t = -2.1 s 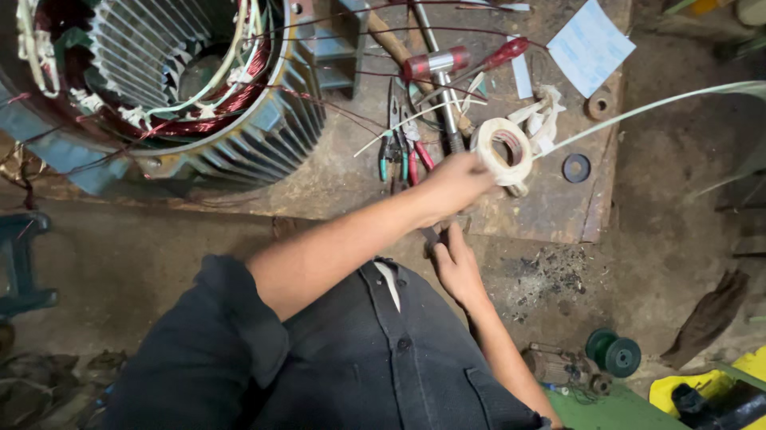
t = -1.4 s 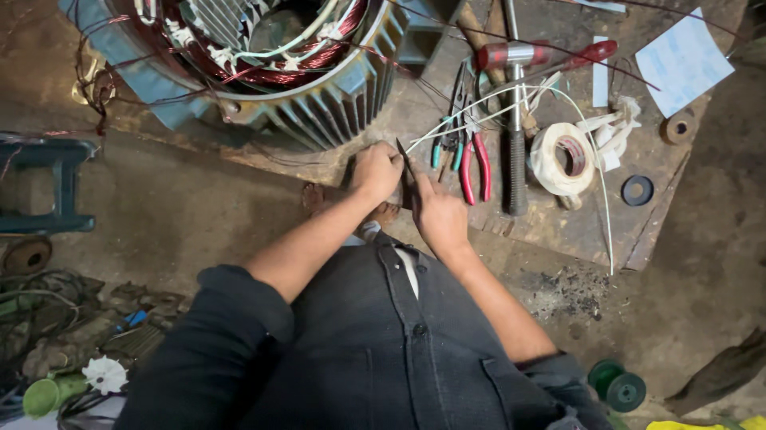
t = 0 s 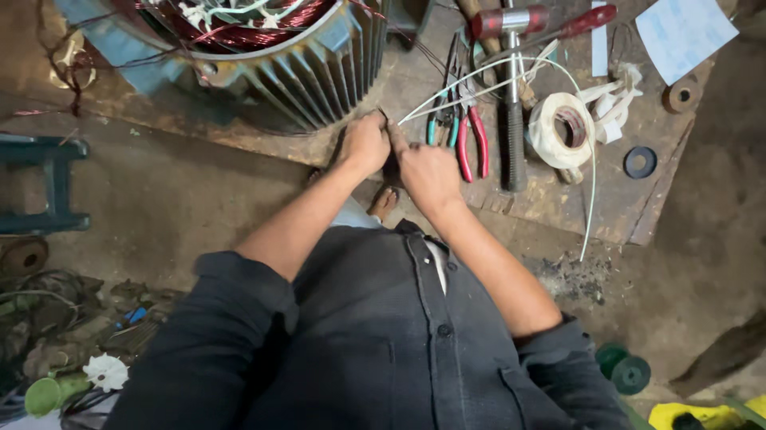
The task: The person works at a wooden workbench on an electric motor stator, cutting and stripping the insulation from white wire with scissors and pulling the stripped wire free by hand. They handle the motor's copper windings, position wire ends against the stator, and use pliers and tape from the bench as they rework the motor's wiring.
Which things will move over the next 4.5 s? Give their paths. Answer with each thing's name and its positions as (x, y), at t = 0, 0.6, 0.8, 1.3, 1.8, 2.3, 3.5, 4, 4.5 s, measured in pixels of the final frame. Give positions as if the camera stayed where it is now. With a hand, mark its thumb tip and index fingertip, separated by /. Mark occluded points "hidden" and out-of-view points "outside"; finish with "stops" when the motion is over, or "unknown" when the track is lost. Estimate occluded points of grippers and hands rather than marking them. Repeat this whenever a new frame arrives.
dark-handled knife: (390, 153) (406, 150) (423, 170) (418, 152) (418, 152) hidden hidden hidden hidden
short thin white sleeve piece: hidden hidden hidden (441, 181) (473, 189) (466, 209) (462, 289) (467, 286) (435, 297)
copper lead wire: hidden hidden hidden hidden outside outside (160, 38) (165, 44) (159, 42)
left hand: (399, 111)/(395, 109) (399, 115)/(390, 110) (413, 150)/(411, 140) (229, 121)/(233, 79) outside unknown
right hand: (401, 145)/(386, 111) (413, 156)/(405, 118) (416, 174)/(422, 137) (425, 188)/(421, 182) (452, 193)/(447, 191) (418, 204)/(422, 195) (382, 243)/(420, 249) (393, 242)/(428, 251) (368, 241)/(400, 254)

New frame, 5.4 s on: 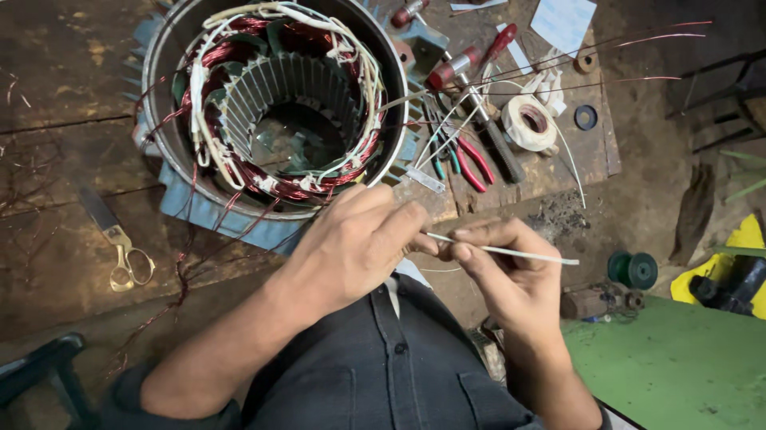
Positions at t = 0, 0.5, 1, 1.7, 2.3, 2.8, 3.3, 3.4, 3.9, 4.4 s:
short thin white sleeve piece: (503, 251) (489, 218) (432, 210) (361, 309) (328, 230) (325, 217) hidden hidden hidden hidden
copper lead wire: (421, 232) (391, 207) (364, 205) (326, 245) (366, 282) (393, 248) (304, 227) (304, 227) hidden hidden
left hand: (404, 238)/(414, 229) (353, 216)/(359, 205) (353, 215)/(372, 198) (382, 318)/(381, 311) (313, 224)/(312, 210) (302, 209)/(298, 190) (311, 243)/(283, 228) (315, 274)/(297, 265) (281, 339)/(272, 334) (128, 372)/(120, 371)
right hand: (467, 250)/(470, 240) (455, 221)/(449, 214) (462, 220)/(458, 209) (479, 350)/(482, 343) (479, 363)/(466, 350) (467, 324)/(505, 260) (429, 206)/(436, 188) (424, 207)/(430, 194) (340, 268)/(333, 259) (194, 294)/(137, 279)

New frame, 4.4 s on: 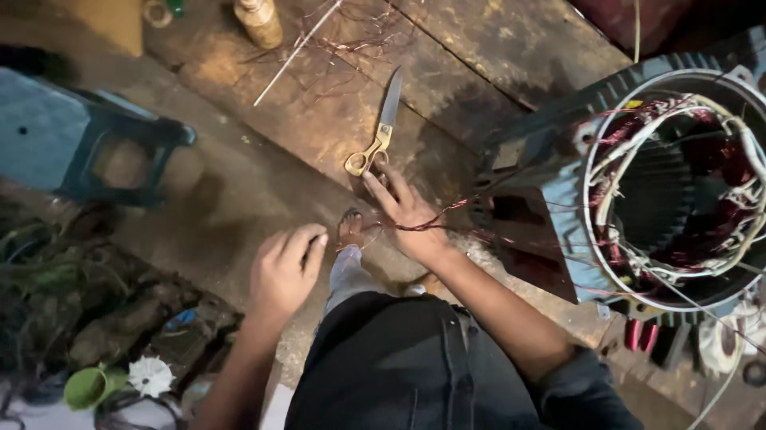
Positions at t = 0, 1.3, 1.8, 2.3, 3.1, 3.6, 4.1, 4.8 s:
gold-handled scissors: (382, 134) (468, 294) (482, 352) (427, 316) (331, 238) (215, 193) (182, 161) hidden
left hand: (324, 236)/(320, 231) (391, 211)/(382, 203) (347, 320)/(331, 306) (277, 360)/(270, 349) (216, 365)/(216, 362) (87, 254)/(89, 246) (36, 53)/outside outside
right hand: (383, 217)/(369, 175) (469, 306)/(446, 307) (464, 321)/(460, 333) (405, 325)/(402, 331) (331, 262)/(349, 268) (199, 204)/(228, 198) (164, 161)/(199, 183) (90, 83)/(115, 115)

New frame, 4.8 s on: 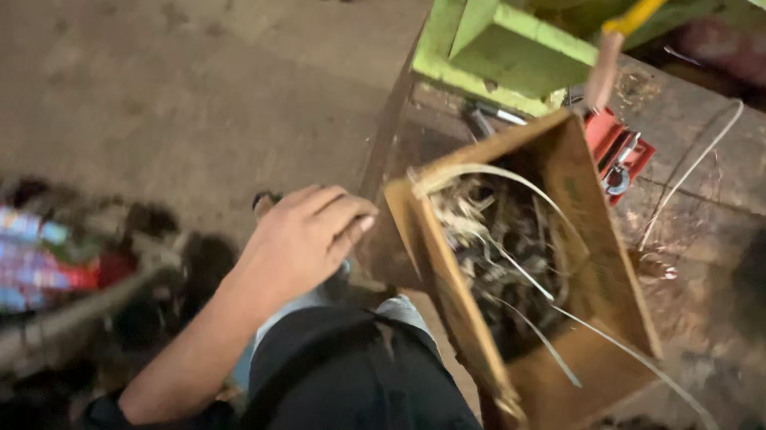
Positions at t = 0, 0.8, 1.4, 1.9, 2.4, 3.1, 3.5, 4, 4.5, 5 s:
gold-handled scissors: hidden hidden (345, 98) hidden hidden (260, 300) (302, 362) outside outside outside
left hand: (360, 235)/(358, 226) (156, 64)/(164, 60) outside outside outside (367, 152)/(380, 153) (374, 198)/(381, 196) (377, 256)/(377, 250) (463, 374)/(456, 367) outside
right hand: (426, 325)/(445, 340) (294, 244)/(305, 255) (330, 75)/(326, 105) (276, 19)/(273, 51) (236, 64)/(226, 94) (272, 279)/(251, 292) (304, 343)/(286, 355) (377, 410)/(371, 429) outside outside

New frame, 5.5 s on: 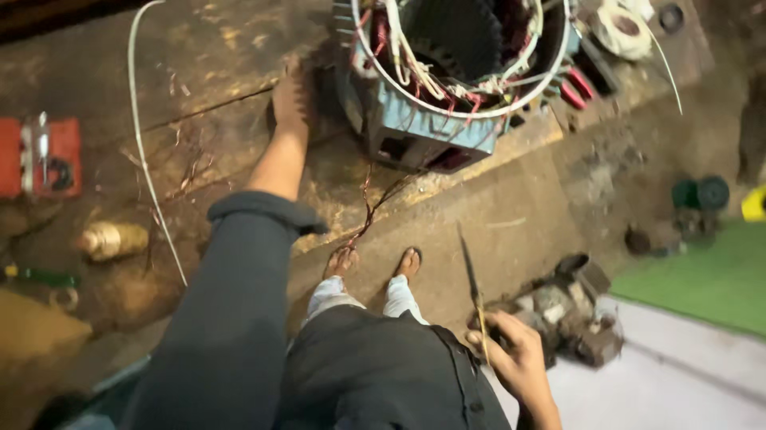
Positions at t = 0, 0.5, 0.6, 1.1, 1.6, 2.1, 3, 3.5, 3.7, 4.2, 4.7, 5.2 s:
gold-handled scissors: (478, 305) (511, 275) (525, 276) (504, 256) (341, 241) (331, 224) (513, 136) (521, 127) stops
long thick cream sleeving: hidden hidden hidden (319, 158) (291, 163) (308, 173) (352, 189) stops
short thick cream sleeve piece: hidden hidden hidden hidden hidden hidden hidden hidden (662, 165) outside outside outside
copper lead wire: hidden hidden hidden hidden hidden hidden hidden hidden hidden (738, 46) (750, 51) (758, 53)
left hand: (326, 59)/(320, 25) (320, 21)/(314, 6) (342, 37)/(316, 15) (293, 191)/(289, 188) (239, 218)/(233, 212) (248, 204)/(253, 197) (306, 261)/(297, 257) (681, 201)/(672, 185) (702, 151)/(682, 120) (669, 74)/(728, 33) (676, 89)/(757, 35) (696, 88)/outside
right hand: (473, 336)/(480, 328) (521, 312)/(525, 293) (531, 314)/(537, 297) (511, 288)/(516, 279) (360, 235)/(372, 268) (351, 238)/(367, 254) (515, 160)/(522, 152) (626, 202)/(620, 188) (642, 172)/(646, 161) outside outside outside

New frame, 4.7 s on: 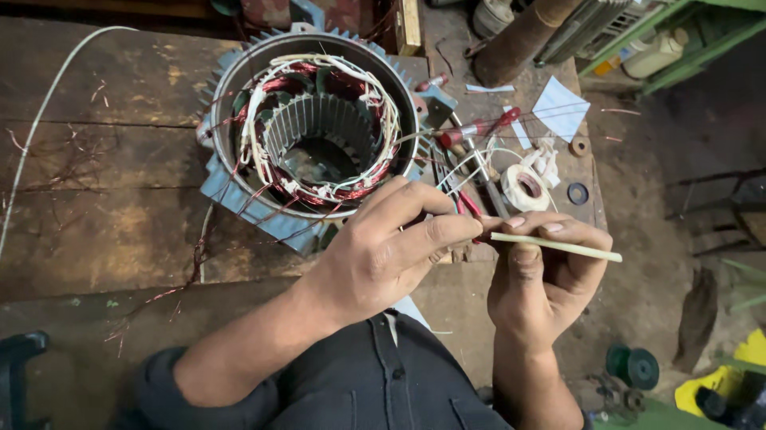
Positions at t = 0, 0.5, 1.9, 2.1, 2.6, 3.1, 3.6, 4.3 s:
short thick cream sleeve piece: (555, 246) (552, 251) (541, 242) (520, 245) (412, 210) (347, 203) (338, 202) (325, 202)
copper lead wire: (481, 236) (476, 240) (463, 236) (445, 234) (350, 203) (376, 211) (373, 192) (357, 253)
left hand: (436, 248)/(473, 224) (443, 253)/(471, 225) (425, 246)/(450, 223) (435, 253)/(438, 221) (320, 209)/(311, 172) (324, 205)/(326, 186) (307, 200)/(308, 192) (335, 247)/(348, 242)
right hand: (526, 246)/(547, 238) (520, 246)/(545, 242) (515, 243)/(534, 237) (489, 247)/(513, 239) (388, 218)/(391, 204) (375, 237)/(390, 216) (422, 228)/(434, 212) (443, 237)/(444, 224)

